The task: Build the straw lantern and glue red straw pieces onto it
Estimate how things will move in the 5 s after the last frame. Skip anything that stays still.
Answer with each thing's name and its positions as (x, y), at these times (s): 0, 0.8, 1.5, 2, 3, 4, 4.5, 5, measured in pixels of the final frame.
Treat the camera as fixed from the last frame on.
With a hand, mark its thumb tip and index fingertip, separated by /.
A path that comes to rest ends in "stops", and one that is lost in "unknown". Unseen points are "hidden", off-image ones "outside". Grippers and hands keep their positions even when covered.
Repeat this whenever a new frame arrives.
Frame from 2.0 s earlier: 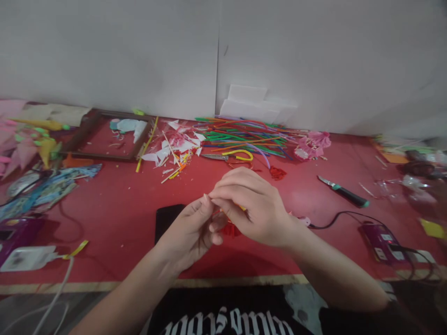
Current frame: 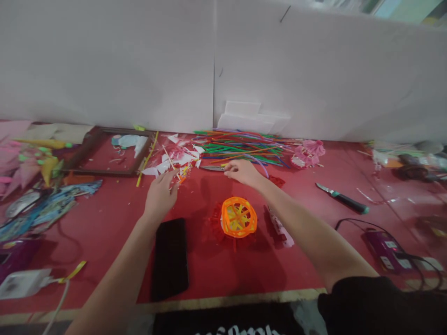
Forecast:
pink hot glue gun: (281, 232) (282, 227) (297, 202) (303, 210) stops
left hand: (176, 183)/(177, 171) (160, 180)/(161, 177) (165, 171)/(166, 170) (194, 181)/(190, 178) (181, 171)/(183, 174) (184, 169)/(187, 166) (185, 161)/(186, 160) (175, 179)/(175, 182)
right hand: (227, 175)/(224, 171) (303, 233)/(294, 219) (321, 209)/(317, 193) (299, 197)/(289, 184) (284, 208)/(279, 200) (282, 209)/(276, 203) stops

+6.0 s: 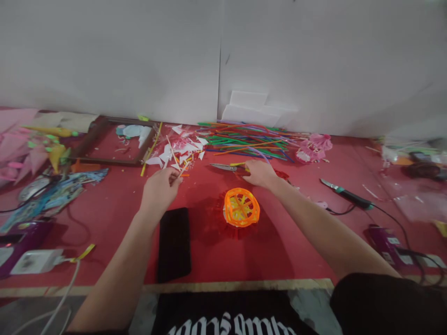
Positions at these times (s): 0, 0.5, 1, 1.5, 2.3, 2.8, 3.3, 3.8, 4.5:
yellow-handled scissors: (234, 167) (246, 175) stops
thin wooden stick: (183, 171) (214, 186) hidden hidden hidden hidden hidden hidden hidden
left hand: (181, 178)/(181, 177) (208, 185)/(210, 180) (221, 205)/(228, 205) (227, 217)/(230, 216) (227, 215)/(236, 219) (225, 215)/(236, 218) (235, 219)/(237, 219) (235, 217)/(236, 219) (229, 217)/(239, 217)
right hand: (239, 176)/(245, 170) (255, 185)/(259, 181) (248, 203)/(245, 190) (248, 220)/(245, 222) (253, 219)/(249, 223) (248, 227)/(243, 225) (249, 223)/(245, 224) (247, 222)/(244, 221) (252, 223)/(243, 225)

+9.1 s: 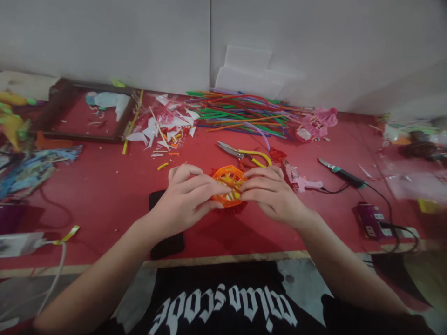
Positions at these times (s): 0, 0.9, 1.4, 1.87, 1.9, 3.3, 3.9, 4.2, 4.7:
orange, yellow and red straw lantern: (229, 187) (229, 188) (229, 189) (229, 190) (228, 190) (226, 192) (222, 180) (224, 180) (225, 187)
left hand: (222, 202)/(227, 194) (225, 203)/(228, 208) (225, 204)/(224, 206) (228, 208)/(226, 209) (228, 210)/(225, 208) (210, 201)/(218, 193) (213, 197)/(222, 192) (212, 194)/(220, 194) (220, 202)/(225, 196)
right hand: (250, 194)/(239, 202) (241, 208)/(235, 205) (237, 210)/(234, 207) (245, 202)/(236, 212) (245, 202)/(237, 210) (192, 120)/(201, 124) (224, 177)/(225, 175) (234, 194)/(229, 198) (241, 193)/(234, 202)

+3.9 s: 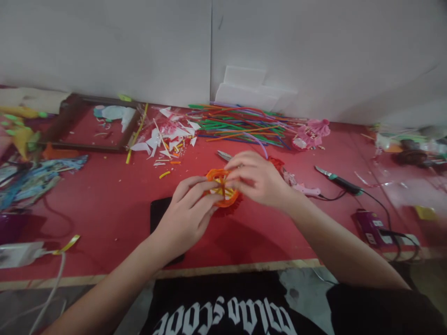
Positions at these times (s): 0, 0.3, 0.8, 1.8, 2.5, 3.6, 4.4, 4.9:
orange, yellow and red straw lantern: (223, 188) (224, 188) (225, 195) (227, 194) (226, 195) (225, 199) stops
left hand: (214, 204)/(223, 199) (213, 201)/(221, 202) (221, 209)/(226, 204) (224, 207)/(227, 205) (217, 207)/(225, 215) (215, 208)/(224, 218) (219, 211)/(222, 212) (223, 208)/(223, 219)
right hand: (225, 185)/(226, 183) (234, 201)/(229, 205) (241, 200)/(234, 209) (236, 204)/(233, 210) (236, 208)/(233, 215) (236, 209)/(231, 219) (233, 210)/(230, 213) (235, 209)/(231, 221)

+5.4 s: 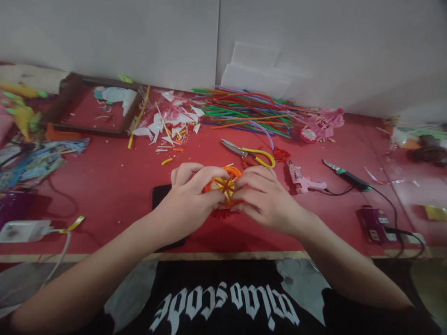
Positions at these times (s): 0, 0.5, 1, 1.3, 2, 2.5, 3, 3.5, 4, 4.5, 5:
orange, yellow and red straw lantern: (226, 187) (232, 191) (234, 198) stops
yellow-handled scissors: (247, 154) (247, 154) (247, 154) (247, 154) (247, 154) (246, 153) (248, 155) (246, 166) (241, 166) (242, 164) (240, 161)
thin wooden stick: (229, 166) (229, 166) (229, 166) (229, 166) (229, 166) (222, 157) (212, 140) (207, 142) (209, 147) (214, 162) (217, 162)
left hand: (220, 194)/(224, 202) (220, 200)/(220, 175) (224, 191)/(215, 197) (219, 193)/(213, 202) (207, 170)/(206, 168) (214, 162)/(218, 162) (217, 156)/(215, 154) (211, 151)/(212, 153) (211, 152)/(213, 152) (217, 160)/(218, 162) (218, 160)/(217, 163)
right hand: (235, 202)/(232, 203) (254, 183)/(251, 185) (244, 183)/(247, 190) (244, 220)/(242, 210) (256, 202)/(251, 197) (259, 169)/(254, 157) (241, 167)/(250, 165) (245, 176)/(247, 172) (243, 174)/(247, 178) (245, 173)/(245, 171) (242, 172)/(241, 165)

